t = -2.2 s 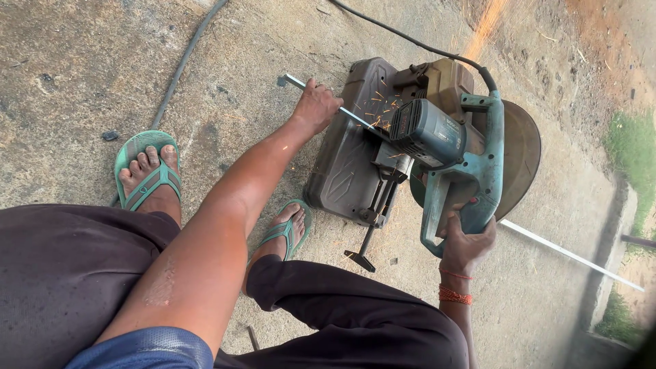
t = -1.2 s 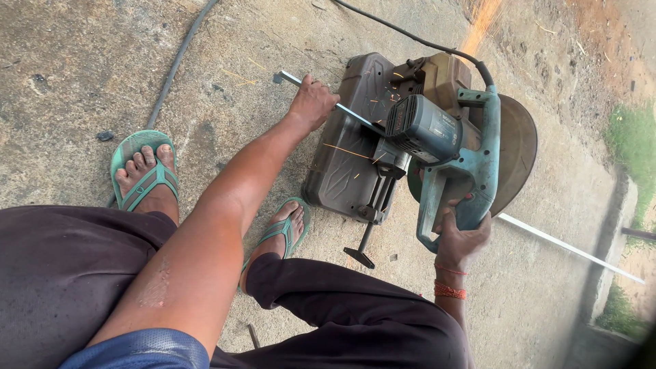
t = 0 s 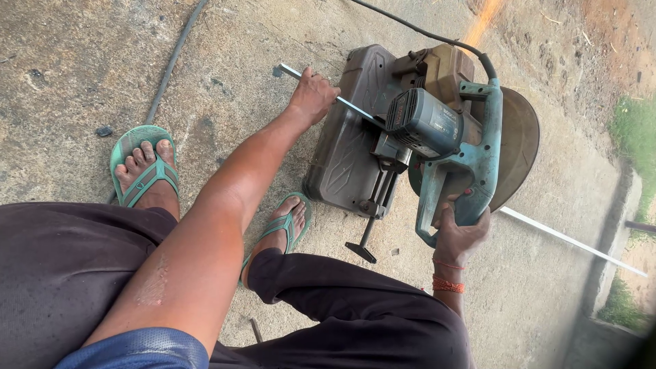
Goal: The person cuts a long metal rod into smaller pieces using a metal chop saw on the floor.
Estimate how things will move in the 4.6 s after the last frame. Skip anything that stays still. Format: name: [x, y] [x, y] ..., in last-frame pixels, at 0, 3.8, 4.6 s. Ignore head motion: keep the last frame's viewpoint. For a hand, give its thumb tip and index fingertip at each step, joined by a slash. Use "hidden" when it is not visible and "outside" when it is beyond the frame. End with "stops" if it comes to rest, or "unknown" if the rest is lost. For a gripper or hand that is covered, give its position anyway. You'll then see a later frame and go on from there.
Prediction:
thin silver metal rod: [339, 99] [312, 87] [322, 96]
teal metal chop saw: [434, 132] [422, 144] [427, 148]
left hand: [323, 94]/[330, 95] [301, 81]/[295, 78] [310, 88]/[310, 89]
right hand: [445, 203]/[464, 195] [421, 207]/[442, 198] [431, 211]/[450, 203]

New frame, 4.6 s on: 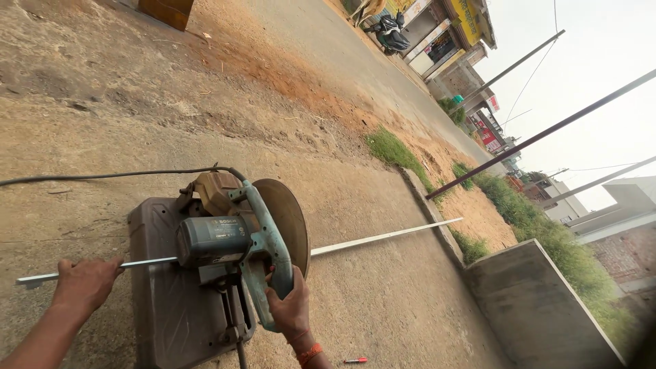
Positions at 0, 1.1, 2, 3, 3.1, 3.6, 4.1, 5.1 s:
teal metal chop saw: [226, 246] [248, 193] stops
right hand: [266, 285]/[275, 268] [300, 150]/[312, 151] stops

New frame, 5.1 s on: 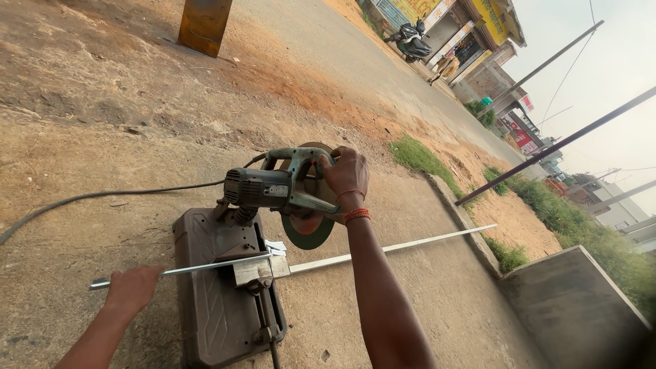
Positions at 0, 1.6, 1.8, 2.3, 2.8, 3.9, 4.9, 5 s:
thin silver metal rod: [181, 271] [191, 270] [194, 272] [177, 297] [169, 273] [196, 272] stops
teal metal chop saw: [274, 200] [275, 229] [276, 223] [292, 210] [305, 198] [268, 215] stops
left hand: [148, 277]/[160, 270] [165, 278]/[166, 277] [166, 282]/[166, 280] [206, 286]/[202, 292] [203, 260]/[197, 262] [161, 282]/[166, 277] stops
right hand: [320, 157]/[332, 156] [318, 240]/[321, 232] [323, 218]/[330, 215] unknown

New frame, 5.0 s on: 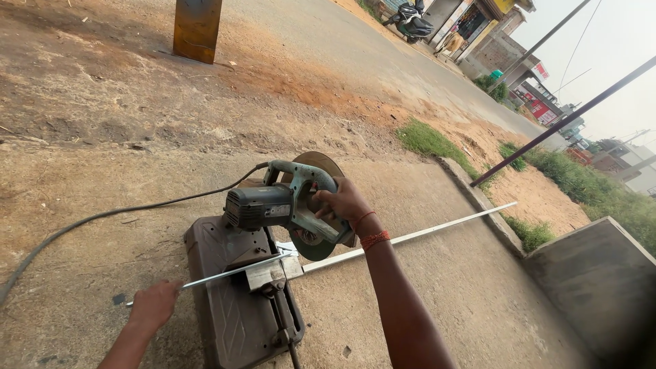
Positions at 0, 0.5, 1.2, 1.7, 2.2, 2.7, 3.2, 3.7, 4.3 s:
thin silver metal rod: [211, 279] [212, 278] [214, 278] [227, 267] [230, 265] stops
teal metal chop saw: [275, 216] [275, 216] [276, 216] [279, 208] [277, 208] [275, 209] [277, 208] stops
left hand: [176, 291]/[181, 285] [176, 290]/[181, 285] [181, 292]/[185, 286] [188, 279]/[198, 271] [200, 277]/[204, 269] stops
right hand: [318, 193]/[318, 191] [317, 192]/[318, 190] [320, 191]/[320, 191] [326, 182]/[324, 182] [324, 180]/[321, 180] [322, 182]/[320, 182] [322, 178]/[323, 168] [324, 173]/[326, 164] [323, 171]/[323, 167]

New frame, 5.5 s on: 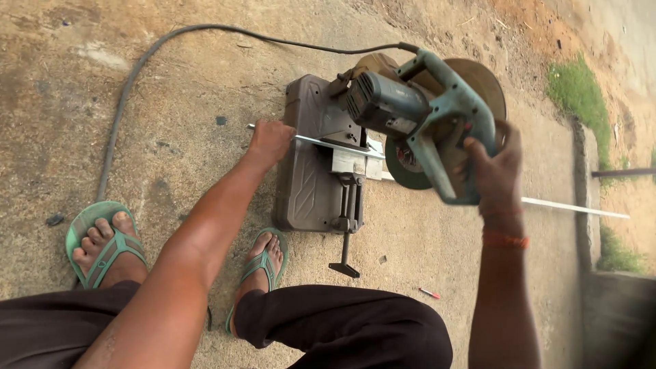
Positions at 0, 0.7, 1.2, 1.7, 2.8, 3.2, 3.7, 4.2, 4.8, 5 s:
thin silver metal rod: [317, 141] [314, 139] [291, 135] [269, 128] [271, 133] [269, 132] [268, 132] [269, 132] [272, 135] [275, 135]
teal metal chop saw: [399, 118] [395, 121] [369, 138] [359, 141] [353, 144] [353, 144] [351, 143] [353, 145] stops
left hand: [286, 134]/[289, 137] [284, 133]/[288, 135] [268, 138]/[274, 134] [253, 127]/[254, 125] [250, 130]/[249, 131] [251, 131]/[250, 129] [250, 130]/[247, 130] [253, 134]/[251, 129] [255, 135]/[253, 132] [259, 137]/[256, 135]
right hand: [467, 139]/[487, 119] [456, 152]/[448, 148] [402, 188]/[403, 194] [384, 189]/[392, 183] [381, 196]/[391, 184] [378, 196]/[389, 185] [376, 196]/[388, 185] [377, 198]/[391, 186] [377, 202]/[392, 189] [381, 203]/[394, 190]

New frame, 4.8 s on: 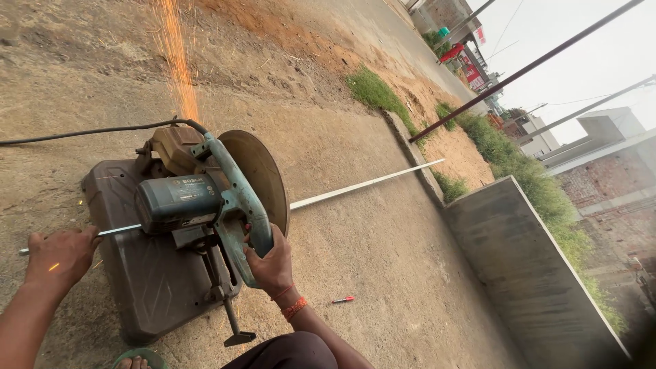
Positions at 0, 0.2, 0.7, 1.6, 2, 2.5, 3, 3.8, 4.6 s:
thin silver metal rod: [118, 231] [122, 230] [161, 221] [159, 221] [160, 220] [158, 221] [156, 220] [162, 220] [190, 216]
teal metal chop saw: [195, 208] [197, 207] [220, 200] [209, 201] [208, 201] [205, 202] [203, 203] [223, 142] [219, 134]
left hand: [93, 241]/[90, 238] [100, 240]/[96, 240] [134, 233]/[136, 231] [138, 228]/[141, 227] [137, 227]/[140, 227] [139, 229]/[140, 229] [135, 229]/[139, 230] [108, 236]/[119, 229] [137, 227]/[156, 218]
right hand: [244, 247]/[252, 229] [249, 246]/[255, 228] [268, 242]/[275, 229] [265, 243]/[269, 227] [265, 243]/[268, 230] [260, 243]/[265, 230] [258, 244]/[263, 232] [282, 106]/[289, 97] [273, 66]/[286, 72]

